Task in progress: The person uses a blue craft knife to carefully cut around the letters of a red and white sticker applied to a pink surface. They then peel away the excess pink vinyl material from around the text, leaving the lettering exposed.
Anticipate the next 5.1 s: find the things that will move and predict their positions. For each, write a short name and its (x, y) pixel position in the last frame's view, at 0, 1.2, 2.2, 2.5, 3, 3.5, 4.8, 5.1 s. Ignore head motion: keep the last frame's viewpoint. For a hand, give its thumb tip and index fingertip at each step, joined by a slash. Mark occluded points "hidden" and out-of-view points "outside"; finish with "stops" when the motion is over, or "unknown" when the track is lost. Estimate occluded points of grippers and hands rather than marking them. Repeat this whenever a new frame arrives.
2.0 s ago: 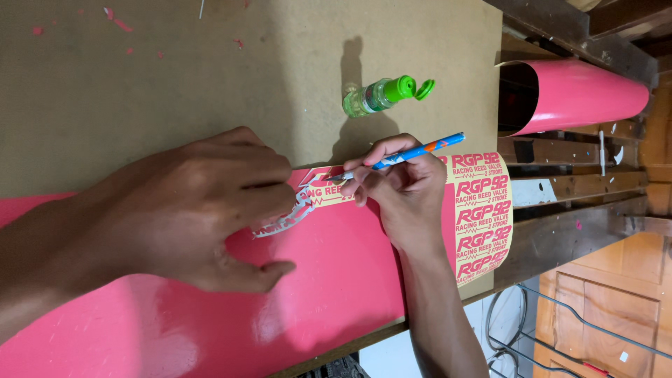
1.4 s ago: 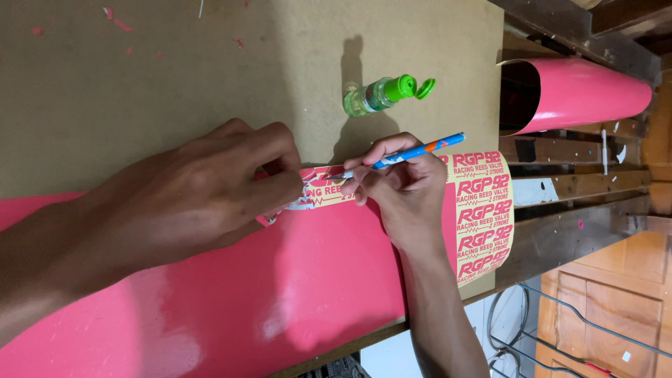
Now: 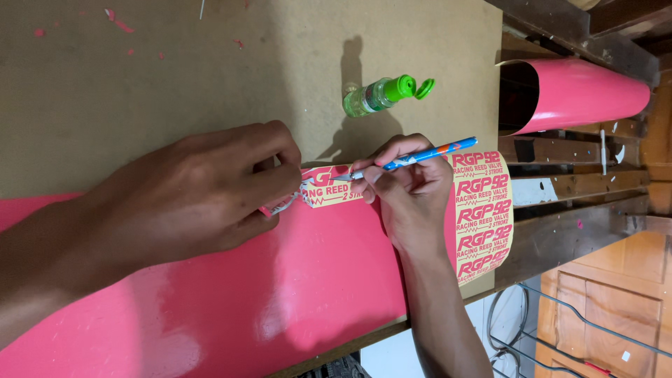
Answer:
blue craft knife: (405, 161) (395, 168) (385, 170) (395, 165) (385, 175) (396, 170) (404, 163) (393, 181)
strip of pink and white waste vinyl: (281, 205) (275, 209) (276, 207) (276, 207) (275, 206) (274, 207) (255, 194) (252, 193)
left hand: (275, 188)/(274, 192) (266, 173)/(259, 195) (277, 176)/(260, 192) (276, 173)/(259, 195) (273, 170)/(259, 192) (261, 175)/(249, 195) (243, 197)/(220, 193) (242, 195)/(219, 196)
right hand: (369, 169)/(382, 164) (355, 181)/(365, 179) (341, 178)/(352, 173) (356, 172)/(366, 168) (340, 180)/(351, 178) (352, 179)/(362, 177) (365, 170)/(379, 166) (342, 190)/(360, 187)

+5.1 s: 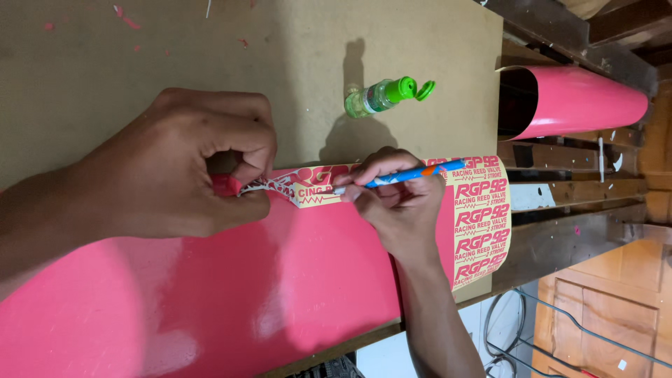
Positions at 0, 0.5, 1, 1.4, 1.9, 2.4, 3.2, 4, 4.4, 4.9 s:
blue craft knife: (394, 178) (375, 184) (377, 182) (376, 183) (373, 183) (376, 181) (381, 177) (368, 178) stops
strip of pink and white waste vinyl: (255, 186) (253, 191) (256, 192) (254, 193) (253, 193) (252, 195) (244, 184) stops
left hand: (245, 188)/(223, 188) (243, 192)/(225, 189) (244, 190)/(228, 191) (241, 196)/(229, 191) (240, 196)/(225, 191) (240, 196)/(225, 191) (236, 198)/(212, 185) stops
right hand: (343, 187)/(361, 184) (328, 190)/(337, 186) (330, 187)/(340, 183) (329, 191)/(343, 186) (328, 189)/(339, 183) (330, 188)/(341, 185) (337, 184)/(347, 180) (321, 186)/(332, 180) (328, 180)/(338, 179) (325, 182)/(334, 181)

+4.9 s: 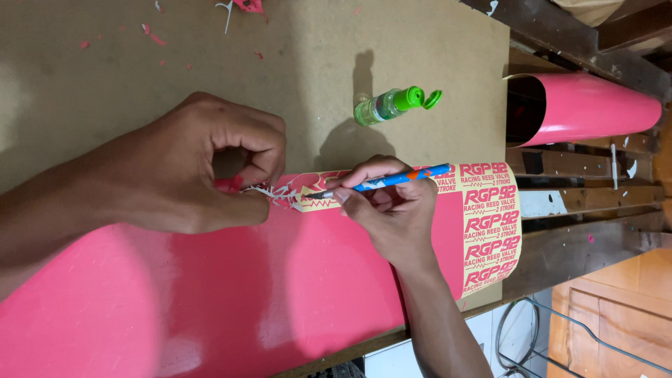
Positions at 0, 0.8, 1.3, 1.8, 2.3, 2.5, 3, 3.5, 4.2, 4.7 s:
blue craft knife: (378, 183) (376, 187) (374, 186) (376, 186) (376, 185) (384, 180) (389, 179) (390, 174) (403, 169) (417, 170)
strip of pink and white waste vinyl: (257, 190) (260, 192) (258, 192) (256, 192) (253, 187) (259, 183) (272, 184) (263, 143) (297, 147) hidden
left hand: (254, 204)/(230, 188) (254, 204)/(230, 192) (251, 208)/(229, 193) (247, 208)/(225, 190) (262, 203)/(228, 183) (258, 200)/(227, 180) (236, 178)/(206, 161) (240, 124)/(237, 139) (278, 167)/(267, 115) outside
right hand: (337, 189)/(345, 188) (329, 194)/(339, 191) (328, 193)/(338, 189) (331, 191)/(340, 190) (333, 192)/(344, 189) (343, 188)/(352, 186) (346, 187)/(358, 183) (353, 179)/(367, 180) (368, 173)/(380, 173) (382, 173)/(394, 175)

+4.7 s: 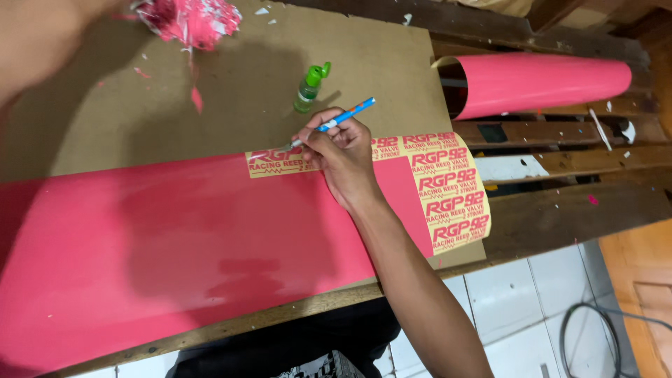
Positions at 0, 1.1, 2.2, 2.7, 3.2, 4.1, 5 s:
blue craft knife: (329, 125) (331, 133) (343, 135) (387, 122) (371, 121) (357, 124) (316, 151)
left hand: (120, 13)/(119, 24) outside outside unknown
right hand: (304, 133)/(310, 131) (307, 146)/(310, 144) (317, 145)/(326, 141) (358, 123)/(370, 121) (343, 128)/(352, 122) (337, 127)/(343, 127) (304, 174)/(295, 160)

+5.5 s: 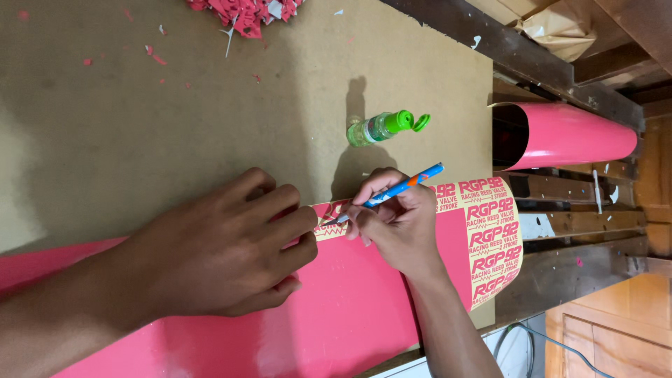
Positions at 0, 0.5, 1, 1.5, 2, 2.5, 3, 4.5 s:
blue craft knife: (383, 196) (382, 195) (380, 198) (378, 199) (436, 180) (393, 187) stops
left hand: (303, 272)/(287, 246) (305, 274)/(280, 251) (301, 274)/(281, 255) (299, 274)/(278, 254) (299, 276)/(275, 255) (289, 276)/(280, 247) (289, 280)/(279, 248) (289, 282)/(282, 246)
right hand: (352, 206)/(360, 204) (350, 207)/(360, 204) (346, 206)/(357, 204) (344, 208)/(354, 206) (405, 187)/(413, 185) (364, 194)/(370, 191) stops

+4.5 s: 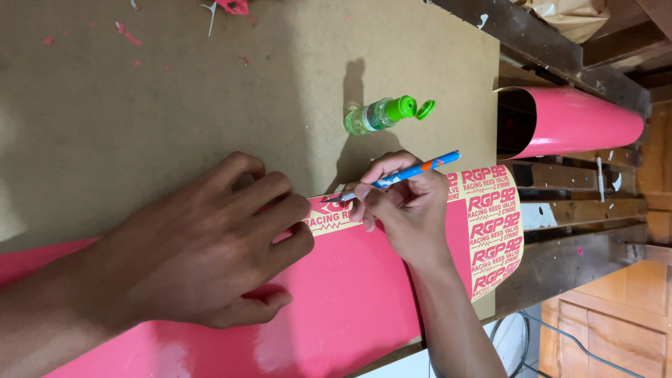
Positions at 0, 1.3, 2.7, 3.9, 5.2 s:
blue craft knife: (392, 180) (389, 181) (388, 184) (418, 173) (381, 193)
left hand: (283, 279)/(276, 242) (283, 276)/(275, 243) (296, 270)/(284, 227) (298, 265)/(276, 229) (298, 230)/(281, 207)
right hand: (360, 185)/(367, 184) (357, 187)/(366, 187) (356, 194)/(364, 191) (390, 172)/(398, 177) (344, 202)/(359, 196)

